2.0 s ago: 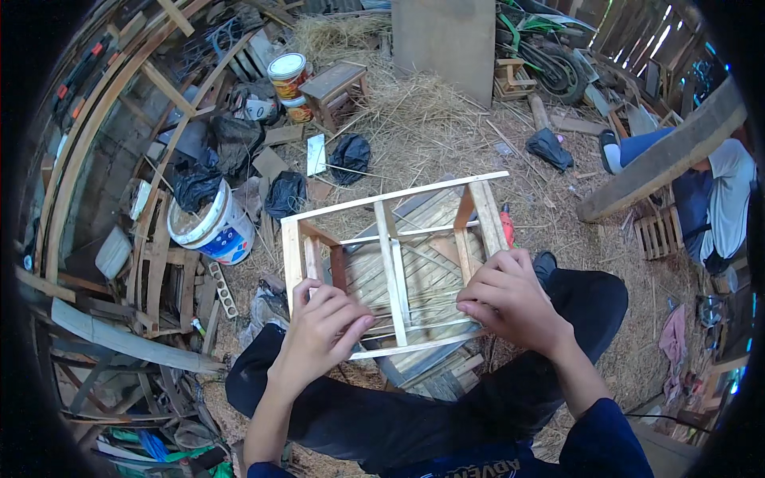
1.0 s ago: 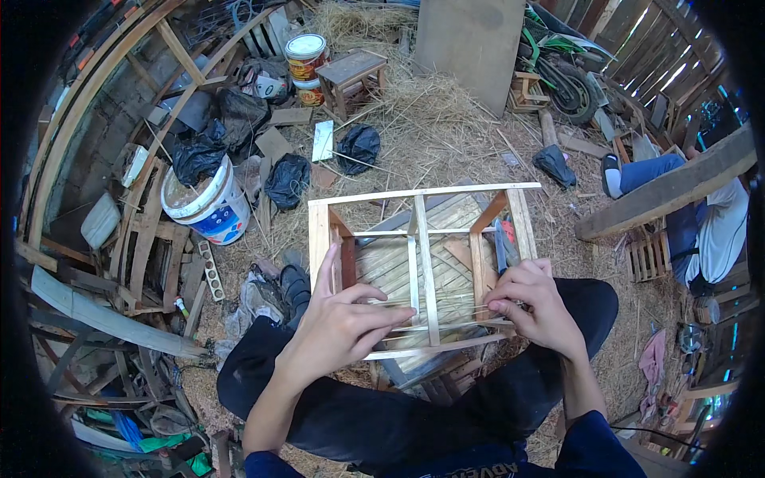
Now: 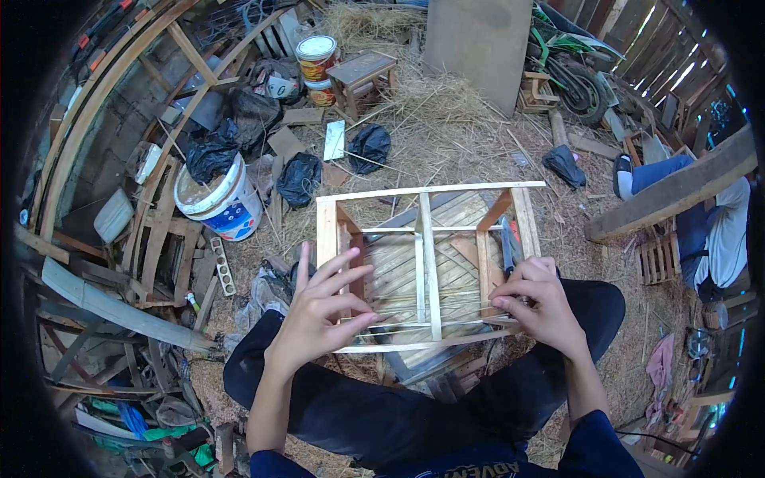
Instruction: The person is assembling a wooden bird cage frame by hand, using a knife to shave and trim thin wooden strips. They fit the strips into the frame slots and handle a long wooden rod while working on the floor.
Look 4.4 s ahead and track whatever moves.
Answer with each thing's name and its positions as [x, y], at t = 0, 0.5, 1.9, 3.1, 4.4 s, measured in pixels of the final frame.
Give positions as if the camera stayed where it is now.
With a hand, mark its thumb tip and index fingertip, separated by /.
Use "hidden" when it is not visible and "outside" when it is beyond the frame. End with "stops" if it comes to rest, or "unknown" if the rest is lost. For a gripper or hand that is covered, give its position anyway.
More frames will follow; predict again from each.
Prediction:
wooden bird cage frame: [429, 268] [429, 269] [428, 265] [425, 257] [481, 215]
left hand: [370, 321]/[370, 316] [365, 324]/[350, 324] [405, 317]/[416, 310] [429, 296]/[413, 264] [432, 229]/[387, 173]
right hand: [495, 304]/[495, 299] [501, 303]/[500, 299] [494, 302]/[499, 298] [506, 270]/[503, 255] [484, 286]/[502, 287]

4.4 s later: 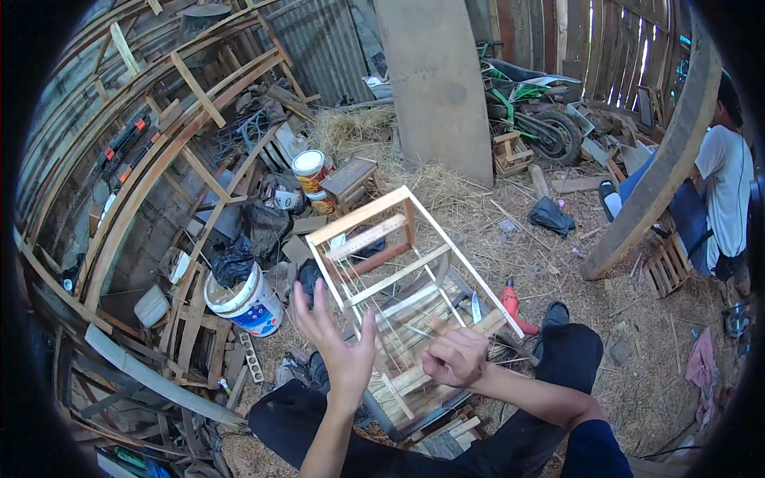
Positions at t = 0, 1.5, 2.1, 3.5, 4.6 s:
wooden bird cage frame: [404, 299] [388, 288] [380, 286] [384, 282] [383, 274]
left hand: [369, 314]/[323, 282] [384, 340]/[334, 299] [381, 338]/[321, 301] [384, 345]/[321, 303] [381, 338]/[317, 292]
right hand: [418, 352]/[429, 351] [463, 296]/[459, 271] [467, 293]/[461, 274] [471, 296]/[467, 279] [465, 289]/[462, 275]

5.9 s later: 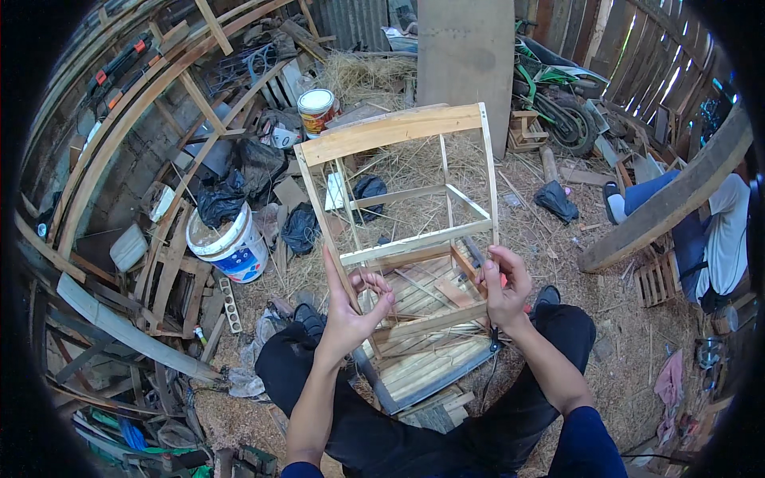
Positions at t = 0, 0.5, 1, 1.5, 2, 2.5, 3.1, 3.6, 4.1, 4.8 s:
wooden bird cage frame: [406, 232] [424, 205] [425, 211] [438, 204] [424, 252] [400, 290] [397, 297] [409, 287] [417, 286] [403, 294]
left hand: [389, 296]/[321, 240] [397, 273]/[337, 202] [403, 281]/[332, 217] [405, 270]/[341, 195] [378, 292]/[317, 221] [370, 311]/[334, 262] [366, 315]/[325, 270] [427, 321]/[417, 276] [493, 320]/[500, 287] [463, 328]/[486, 294]
right hand: [486, 263]/[488, 246] [498, 249]/[501, 233] [507, 255]/[509, 238] [516, 253]/[519, 233] [512, 272]/[507, 249] [459, 298]/[462, 284] [462, 304]/[463, 270] [504, 280]/[507, 253] [492, 317]/[491, 298] [476, 326]/[474, 316]

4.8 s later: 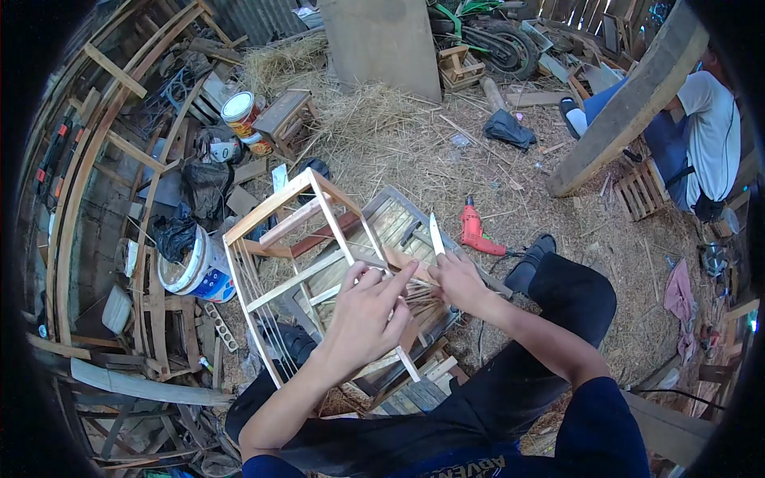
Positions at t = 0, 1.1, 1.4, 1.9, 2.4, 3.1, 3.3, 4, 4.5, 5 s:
left hand: [394, 305]/[411, 261] [389, 317]/[411, 275] [380, 323]/[396, 276] [377, 324]/[396, 278] [380, 324]/[398, 281] [383, 315]/[409, 278] [384, 315]/[410, 278] [392, 309]/[414, 275] [409, 309]/[425, 273] [404, 308]/[424, 272]
right hand: [438, 287]/[433, 276] [437, 294]/[436, 288] [428, 299]/[428, 293] [433, 297]/[433, 293] [432, 281]/[429, 274] [423, 293]/[423, 249] [432, 291]/[434, 243] [460, 292]/[451, 241] [478, 287]/[470, 237] [459, 282]/[459, 230]

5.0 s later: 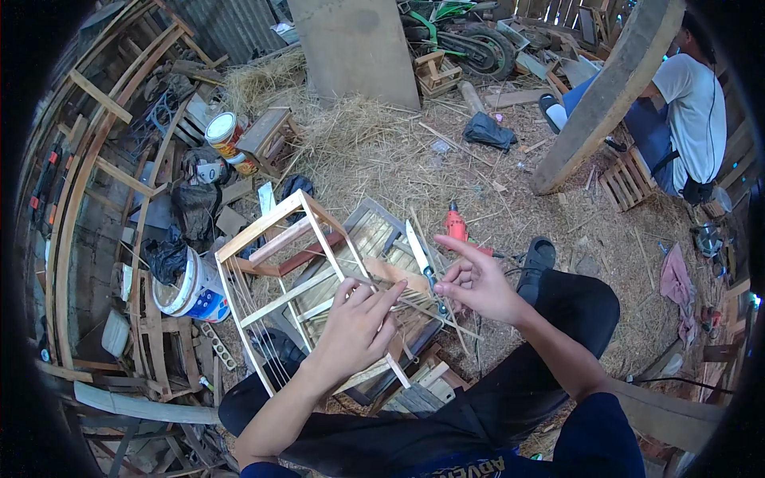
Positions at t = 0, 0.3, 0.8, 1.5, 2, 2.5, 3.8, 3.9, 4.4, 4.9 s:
wooden bird cage frame: [311, 296] [291, 305] [282, 310] [275, 319] [273, 319] [263, 327] [276, 324] [280, 323] [292, 313] [305, 308]
long thin bamboo strip: hidden hidden hidden hidden hidden hidden [392, 295] [394, 293] [437, 263] [439, 257]
left hand: [383, 318]/[401, 282] [360, 338]/[382, 294] [349, 332]/[369, 298] [335, 348]/[356, 306] [334, 349]/[351, 309] [315, 361]/[325, 314] [326, 346]/[340, 307] [332, 344]/[346, 307] [358, 334]/[375, 295] [382, 330]/[391, 278]
right hand: [437, 289]/[435, 237] [422, 281]/[417, 256] [411, 295]/[404, 285] [406, 316]/[404, 312] [399, 313]/[397, 310] [382, 313]/[380, 308] [440, 287]/[432, 282] [445, 278]/[437, 274] [495, 256]/[489, 249] [506, 248]/[504, 236]

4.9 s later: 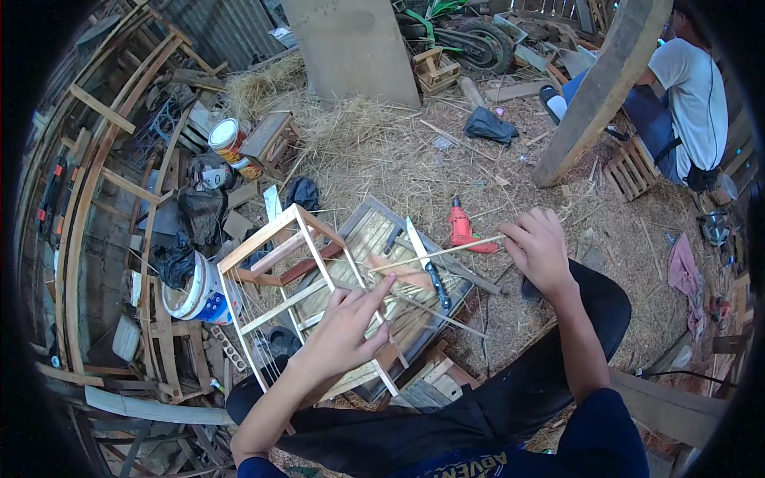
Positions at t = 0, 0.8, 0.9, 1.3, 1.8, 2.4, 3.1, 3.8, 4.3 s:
knife with dark handle: [428, 263] [428, 263] [428, 263] [428, 263] [428, 263] [428, 263] [426, 252] [428, 263] [449, 229]
long thin bamboo strip: [438, 253] [478, 251] [473, 240] [477, 239] [469, 219] [503, 247] [407, 173] [403, 170] [396, 169]
left hand: [382, 327]/[389, 275] [404, 289]/[401, 284] [398, 287]/[394, 286] [397, 289]/[393, 287] [390, 288]/[387, 272] [419, 302]/[419, 285] [388, 270]/[387, 263] [384, 267]/[387, 260] [381, 266]/[384, 262]
right hand: [505, 242]/[501, 230] [530, 217]/[533, 199] [523, 220]/[527, 200] [486, 238]/[478, 225] [473, 249]/[479, 220] [450, 275]/[450, 265] [435, 282]/[424, 261] [441, 272]/[433, 242] [436, 268]/[434, 244]

